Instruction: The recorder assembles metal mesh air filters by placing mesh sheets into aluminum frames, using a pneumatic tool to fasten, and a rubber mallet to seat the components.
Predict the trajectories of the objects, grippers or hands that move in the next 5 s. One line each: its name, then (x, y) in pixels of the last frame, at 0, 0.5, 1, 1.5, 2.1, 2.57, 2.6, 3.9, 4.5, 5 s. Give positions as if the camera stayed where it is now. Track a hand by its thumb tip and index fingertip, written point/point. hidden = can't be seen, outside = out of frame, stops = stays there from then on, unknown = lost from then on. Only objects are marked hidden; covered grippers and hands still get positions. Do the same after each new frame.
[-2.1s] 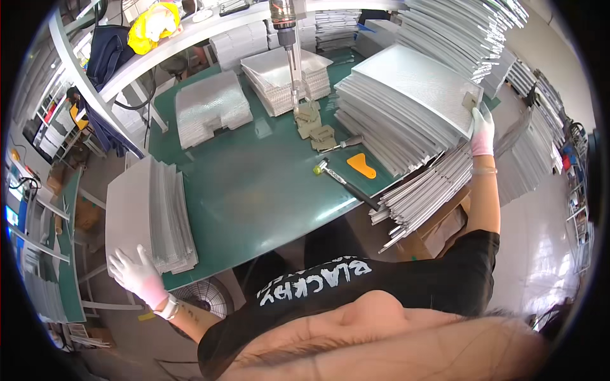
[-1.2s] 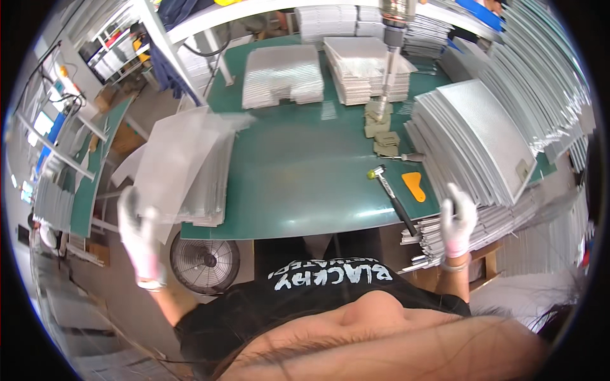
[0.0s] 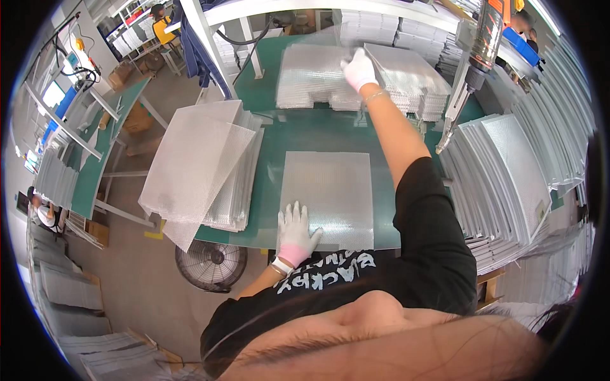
plain rectangular mesh sheet: (327, 198) (337, 187) (337, 187) (337, 187) hidden hidden hidden hidden hidden hidden
notched coarse mesh sheet: (319, 67) (324, 167) (338, 186) (336, 186) (340, 186) (341, 185) (341, 185) hidden hidden hidden
notched shiny mesh sheet: (405, 69) (405, 69) (405, 69) (405, 69) (405, 69) (397, 72) (401, 72) (338, 184) (338, 190) (335, 201)
olive plastic latch: hidden hidden hidden hidden hidden hidden hidden (417, 160) (414, 163) (410, 191)
left hand: (320, 230)/(302, 206) (273, 191)/(277, 177) (303, 213)/(288, 192) (304, 215)/(288, 194) (306, 218)/(305, 192) (298, 210)/(283, 186) (298, 208)/(283, 185) (317, 214)/(298, 189) (316, 223)/(311, 195) (318, 255)/(326, 258)
right hand: (340, 61)/(353, 51) (388, 194)/(389, 173) (379, 219)/(382, 202) (377, 223)/(380, 205) (400, 114)/(410, 110) (418, 64)/(434, 59) (422, 65)/(435, 60) (376, 215)/(387, 192) (411, 157)/(423, 152) (404, 189)/(407, 186)

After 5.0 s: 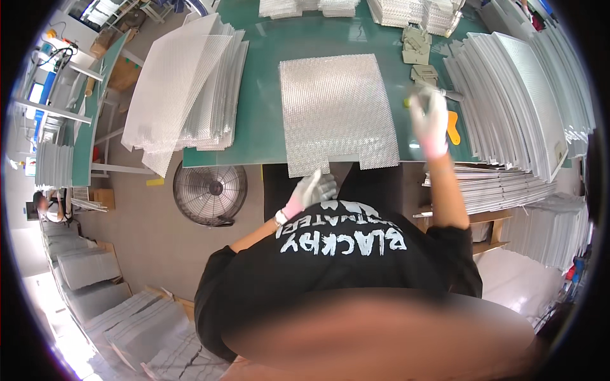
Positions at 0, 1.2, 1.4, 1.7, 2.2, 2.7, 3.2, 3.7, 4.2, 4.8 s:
notched shiny mesh sheet: (336, 110) (341, 111) (340, 111) (344, 111) (348, 125) (346, 123) (353, 118) (350, 111) (350, 93) (350, 93)
olive plastic latch: (422, 97) (340, 176) (340, 171) (345, 169) (374, 181) (368, 181) (365, 168) (352, 160) (351, 151) (349, 136)
left hand: (318, 169)/(327, 173) (333, 174)/(337, 177) (334, 172)/(341, 174) (332, 212)/(330, 212) (374, 169)/(383, 142) (370, 165)/(379, 141) (288, 78)/(293, 75) (318, 94)/(308, 69) (378, 167)/(390, 157) (383, 199)/(399, 185)
right hand: (415, 98)/(418, 94) (368, 164)/(358, 172) (366, 164)/(358, 172) (355, 170)/(343, 171) (380, 173)/(381, 170) (379, 162)/(368, 166) (390, 113)/(405, 106) (405, 160)/(412, 145) (453, 174)/(453, 164) (445, 174)/(446, 166)

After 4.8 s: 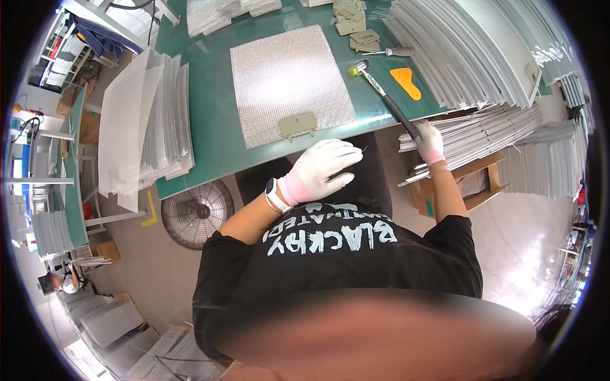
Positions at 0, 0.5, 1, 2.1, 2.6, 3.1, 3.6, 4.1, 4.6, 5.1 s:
notched shiny mesh sheet: (290, 84) (290, 84) (290, 84) (290, 84) (289, 90) (270, 74) (265, 64) (279, 70) (269, 64) (236, 48)
olive plastic latch: (297, 125) (297, 125) (297, 125) (297, 125) (289, 135) (273, 113) (272, 99) (290, 103) (289, 107) (259, 132)
aluminum frame strip: (467, 126) (468, 127) (403, 156) (390, 187) (373, 157) (355, 138) (343, 131) (364, 133) (367, 138) (364, 145)
left hand: (349, 176)/(360, 157) (350, 179)/(362, 161) (388, 177)/(408, 155) (237, 170)/(261, 171) (315, 167)/(314, 154) (327, 105)/(327, 102) (311, 84)/(313, 78) (275, 130)/(274, 117) (237, 137)/(223, 116) (184, 170)/(171, 154)
right hand: (417, 132)/(415, 124) (417, 138)/(415, 129) (345, 206)/(343, 202) (450, 42)/(434, 48) (353, 90)/(351, 98) (349, 126)/(349, 104) (336, 120)/(333, 100) (330, 83)/(332, 82) (340, 85)/(339, 83) (345, 85)/(335, 62)

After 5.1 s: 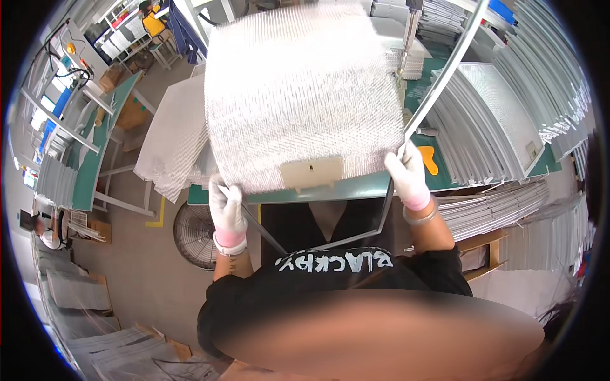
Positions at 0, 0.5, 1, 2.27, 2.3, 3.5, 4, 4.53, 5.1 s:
notched shiny mesh sheet: (303, 100) (323, 28) (320, 52) (319, 74) (319, 76) (329, 143) (337, 220) (339, 225) (316, 123)
olive plastic latch: (311, 172) (332, 97) (332, 128) (327, 140) (327, 141) hidden (318, 169) (320, 165) (321, 161)
aluminum frame strip: (389, 198) (383, 156) (387, 151) (384, 155) (383, 154) (403, 113) (383, 183) (389, 183) (388, 107)
left hand: (237, 183)/(228, 166) (267, 106)/(260, 91) (261, 127)/(256, 103) (251, 106)/(244, 93) (251, 105)/(244, 93) (257, 160)/(256, 154) (270, 188)/(284, 185) (341, 181)/(348, 175) (249, 115)/(240, 119)
right hand: (383, 151)/(379, 133) (396, 93)/(401, 80) (400, 112)/(398, 96) (397, 90)/(399, 83) (398, 89)/(400, 82) (410, 115)/(406, 114) (429, 230)/(412, 217) (415, 211)/(416, 208) (358, 145)/(373, 119)

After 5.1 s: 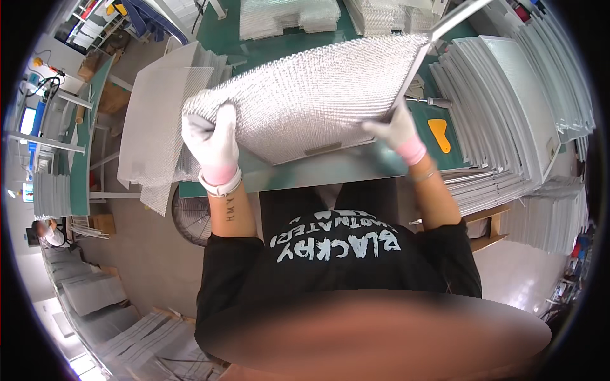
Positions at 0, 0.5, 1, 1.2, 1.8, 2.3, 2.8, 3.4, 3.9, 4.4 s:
notched shiny mesh sheet: (315, 100) (311, 97) (327, 121) (325, 125) (343, 211) (324, 129) (315, 99) (308, 119) (307, 123) (298, 115)
olive plastic latch: (323, 149) (321, 149) (320, 152) (320, 153) (319, 156) (319, 152) (320, 147) (320, 165) (313, 170) (307, 166)
aluminum frame strip: (405, 86) (400, 85) (423, 101) (429, 102) (393, 152) (420, 105) (399, 103) (309, 92) (296, 104) (293, 105)
left hand: (229, 107)/(217, 113) (227, 100)/(209, 119) (241, 134)/(232, 128) (241, 140)/(230, 135) (288, 183)/(301, 163) (245, 160)/(240, 145) (229, 102)/(220, 98) (238, 102)/(231, 93) (231, 94)/(198, 83) (233, 79)/(201, 77)
right hand: (365, 123)/(382, 91) (378, 108)/(372, 95) (412, 94)/(411, 86) (423, 96)/(427, 82) (438, 179)/(425, 181) (424, 100)/(417, 93) (396, 62)/(455, 25) (392, 74)/(373, 58) (330, 83)/(290, 68) (324, 74)/(264, 56)

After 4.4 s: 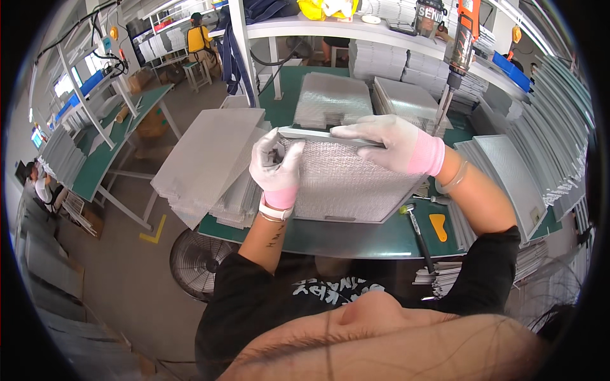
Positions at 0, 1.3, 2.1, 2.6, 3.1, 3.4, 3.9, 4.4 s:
plain rectangular mesh sheet: hidden hidden hidden hidden hidden (349, 192) (354, 207) (385, 214)
notched shiny mesh sheet: (343, 179) (382, 184) (354, 158) (354, 152) (371, 186) (349, 192) (354, 207) (385, 214)
olive plastic latch: (340, 218) hidden hidden hidden hidden (418, 194) (414, 195) (445, 206)
aluminum frame strip: (341, 171) (370, 179) (354, 158) (354, 152) (371, 186) (349, 192) (354, 207) (385, 214)
black-handled rubber mallet: (418, 233) (415, 230) (457, 179) (437, 207) (414, 221) stops
left hand: (301, 142)/(280, 131) (390, 164)/(407, 157) (422, 169)/(424, 137) (421, 174)/(423, 149) (351, 169)/(354, 166) (271, 117)/(289, 128) (272, 125)/(287, 136) (297, 134)/(315, 136)
right hand: (367, 153)/(336, 130) (420, 245)/(425, 232) (469, 210)/(469, 175) (444, 232)/(441, 207) (427, 182)/(434, 163) (410, 216)/(411, 201) (439, 222)/(428, 212) (457, 240)/(459, 219)

